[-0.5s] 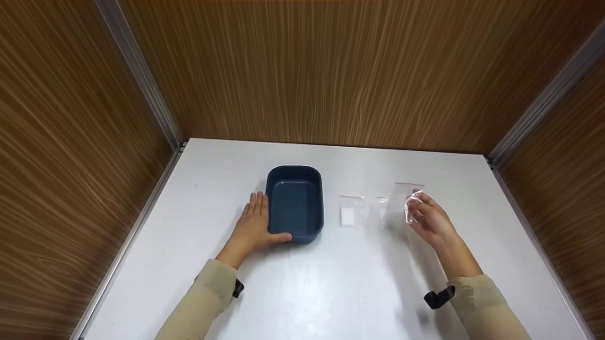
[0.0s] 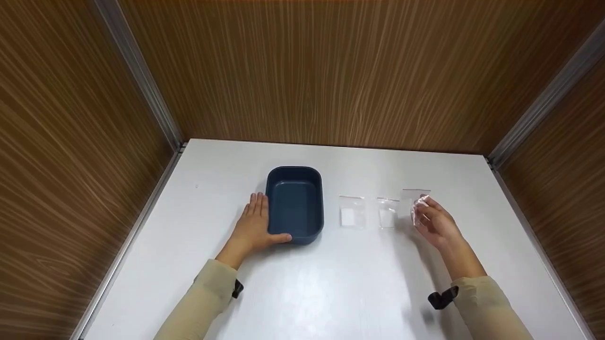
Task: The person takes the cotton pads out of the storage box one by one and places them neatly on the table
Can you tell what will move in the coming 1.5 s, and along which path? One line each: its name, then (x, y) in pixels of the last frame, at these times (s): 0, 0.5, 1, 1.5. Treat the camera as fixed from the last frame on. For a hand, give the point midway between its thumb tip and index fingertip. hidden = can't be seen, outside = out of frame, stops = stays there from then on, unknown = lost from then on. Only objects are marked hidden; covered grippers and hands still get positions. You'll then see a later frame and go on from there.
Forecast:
right hand: (423, 198) (428, 202) (434, 207) (436, 210)

